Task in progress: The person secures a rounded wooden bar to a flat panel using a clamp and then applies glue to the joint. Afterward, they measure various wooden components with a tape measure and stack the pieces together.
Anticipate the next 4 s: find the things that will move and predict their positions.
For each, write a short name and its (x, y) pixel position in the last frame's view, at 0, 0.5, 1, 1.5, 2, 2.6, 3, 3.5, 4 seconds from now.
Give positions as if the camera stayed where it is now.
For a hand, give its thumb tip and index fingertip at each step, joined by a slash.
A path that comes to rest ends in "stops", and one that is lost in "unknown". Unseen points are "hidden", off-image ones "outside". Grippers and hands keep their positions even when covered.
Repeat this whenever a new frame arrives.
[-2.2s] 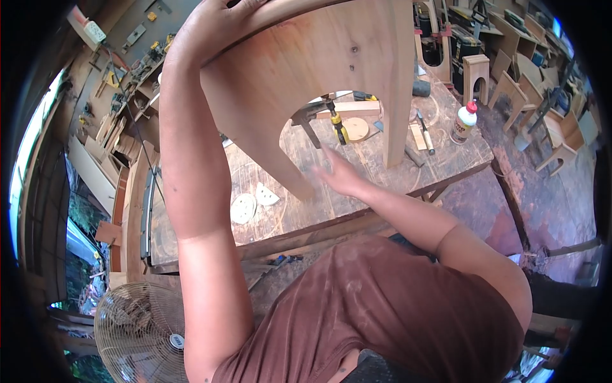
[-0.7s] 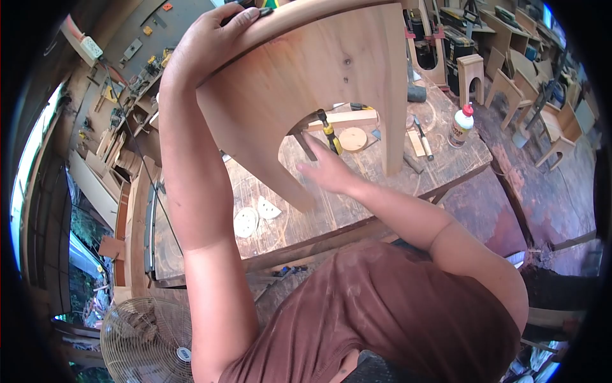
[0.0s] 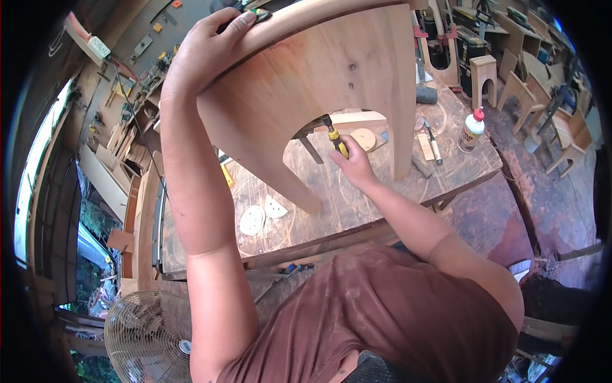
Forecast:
arched wooden panel with rounded bar: (308, 79) (310, 80) (310, 77) (314, 74) (321, 63) (319, 69) (318, 68) (325, 69) (325, 70)
left hand: (252, 13)/(244, 20) (250, 13)/(244, 22) (254, 14)/(245, 22) (254, 13)/(243, 23) (261, 12)/(255, 16) (268, 16)/(257, 23) (260, 18)/(252, 26) stops
right hand: (330, 147)/(331, 138) (332, 146)/(327, 145) (321, 147)/(322, 145) (319, 147)/(322, 145) (318, 148)/(320, 147) (318, 147)/(319, 151) (318, 141)/(324, 144) (325, 147)/(324, 153) (320, 145)/(326, 146)

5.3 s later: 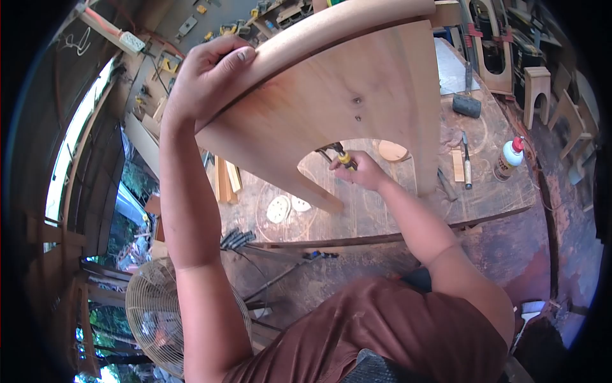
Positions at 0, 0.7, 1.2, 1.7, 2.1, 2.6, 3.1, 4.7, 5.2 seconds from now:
arched wooden panel with rounded bar: (323, 103) (336, 96) (352, 110) (358, 115) (374, 131) (367, 140) (370, 144) (353, 95) (349, 90)
bar clamp with yellow-black handle: (341, 154) (358, 137) (371, 147) (236, 85) (271, 101) (288, 112) (294, 109) (352, 146) (349, 144)
left hand: (250, 51)/(250, 55) (238, 48)/(246, 55) (241, 55)/(242, 72) (240, 44)/(239, 50) (248, 51)/(224, 43) (251, 58)/(228, 41) (256, 52)/(233, 45) (244, 56)/(242, 36) unknown
right hand: (333, 171)/(334, 168) (460, 165)/(427, 156) (377, 135)/(357, 138) (357, 173)/(336, 172) (348, 179)/(330, 179) (333, 191)/(322, 191) (345, 188)/(330, 193) (347, 177)/(333, 175) unknown

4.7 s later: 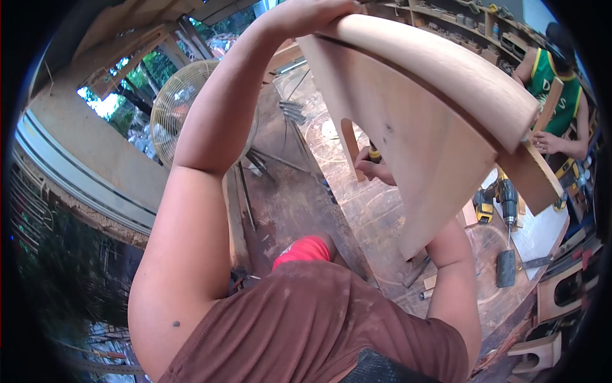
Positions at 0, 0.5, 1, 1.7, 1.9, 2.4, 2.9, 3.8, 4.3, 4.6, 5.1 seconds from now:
arched wooden panel with rounded bar: (416, 124) (413, 116) (409, 107) (407, 113) (403, 106) (413, 117) (390, 165) (374, 164) (380, 156) (394, 144) (398, 120)
bar clamp with yellow-black handle: (374, 151) (373, 147) (371, 142) (381, 19) (382, 15) (385, 14) (384, 86) (378, 89) (383, 83) (372, 32) (380, 14)

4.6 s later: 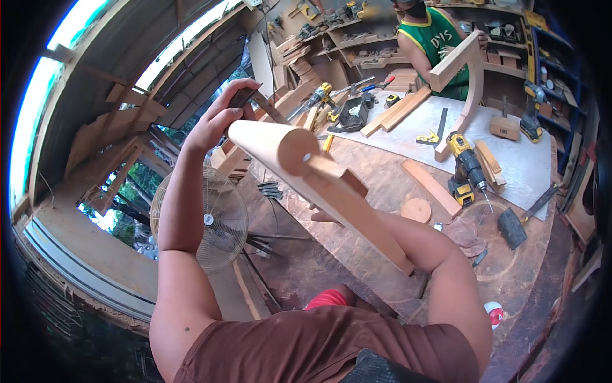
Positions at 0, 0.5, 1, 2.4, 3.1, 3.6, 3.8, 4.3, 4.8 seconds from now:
arched wooden panel with rounded bar: (316, 187) (309, 168) (293, 153) (266, 153) (277, 151) (307, 141) (302, 144) (287, 142) (274, 145)
bar clamp with yellow-black handle: (271, 110) (268, 94) (289, 198) (306, 188) (313, 187) (352, 187) (349, 186) stops
left hand: (240, 112)/(258, 85) (248, 102)/(267, 74) (244, 80)/(269, 60) (233, 106)/(257, 81) (244, 103)/(265, 84) (269, 90)/(296, 65) (260, 96)/(288, 70) (255, 90)/(282, 81) (233, 103)/(256, 80)
right hand: (313, 211)/(308, 205) (325, 204)/(320, 196) (423, 190)/(422, 183) (339, 180)/(346, 183) (339, 179)/(349, 183) (342, 177)/(344, 181) (340, 179)/(343, 183) stops

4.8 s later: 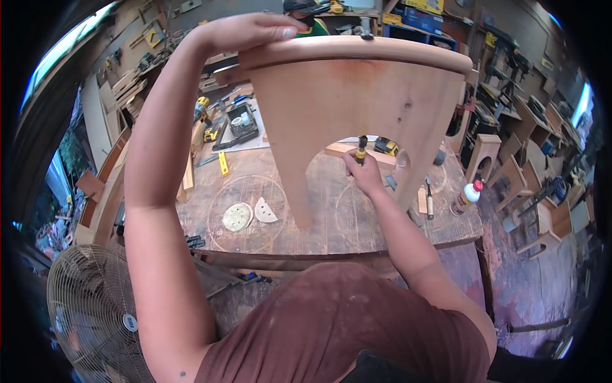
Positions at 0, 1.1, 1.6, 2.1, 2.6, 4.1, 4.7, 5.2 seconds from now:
arched wooden panel with rounded bar: (356, 99) (354, 106) (380, 106) (376, 99) (368, 95) (358, 92) (343, 97) (337, 98)
bar clamp with yellow-black handle: (361, 149) (363, 157) (376, 158) (373, 154) (370, 151) (359, 146) (348, 149) (346, 153)
pinkish-brown rag: (403, 158) (403, 158) (403, 158) (403, 158) (418, 180) (441, 68) (387, 62) (406, 64)
left hand: (299, 37)/(303, 26) (261, 72)/(265, 33) (345, 53)/(320, 51) (347, 56)/(319, 50) (341, 39)/(321, 41) (349, 32)/(324, 36) (355, 30)/(334, 34) (347, 25)/(330, 29)
right hand: (344, 154)/(345, 158) (347, 160)/(347, 163) (368, 200)/(370, 187) (414, 210)/(415, 211) (414, 192)/(415, 189) (450, 64)/(454, 63) (382, 56)/(390, 55) (392, 58)/(399, 55)

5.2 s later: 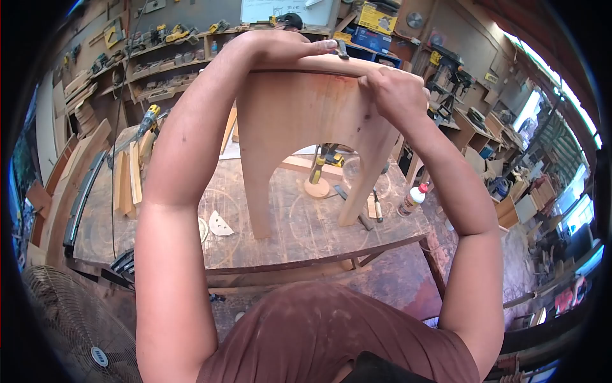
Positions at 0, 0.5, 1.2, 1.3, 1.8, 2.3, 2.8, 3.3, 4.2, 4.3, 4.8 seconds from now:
arched wooden panel with rounded bar: (316, 110) (311, 112) (305, 116) (308, 115) (316, 114) (315, 120) (327, 110) (305, 126) (266, 121) (252, 114) (244, 104)
bar clamp with yellow-black handle: (320, 159) (321, 161) (316, 165) (317, 165) (323, 164) (332, 160) (335, 161) (332, 160) (266, 166) (248, 162) (227, 162)
pinkish-brown rag: (364, 82) (339, 79) (341, 82) (364, 84) (359, 87) hidden hidden hidden (391, 92) (381, 91) (209, 99)
left hand: (340, 48)/(314, 48) (293, 37)/(276, 40) (278, 49)/(269, 60) (278, 47)/(267, 60) (278, 48)/(270, 59) (278, 49)/(278, 57) (279, 48)/(279, 56) (274, 41)/(276, 57) (203, 36)/(258, 56) (189, 40)/(255, 52) (177, 57)/(254, 55)
right hand: (365, 79)/(370, 77) (339, 74)/(347, 73) (345, 80)/(349, 76) (367, 83)/(367, 78) (358, 83)/(360, 79) (314, 82)/(314, 81) (387, 89)/(384, 85) (279, 86)/(277, 81) (389, 90)/(393, 82) (377, 87)/(380, 80) (230, 100)/(215, 87)

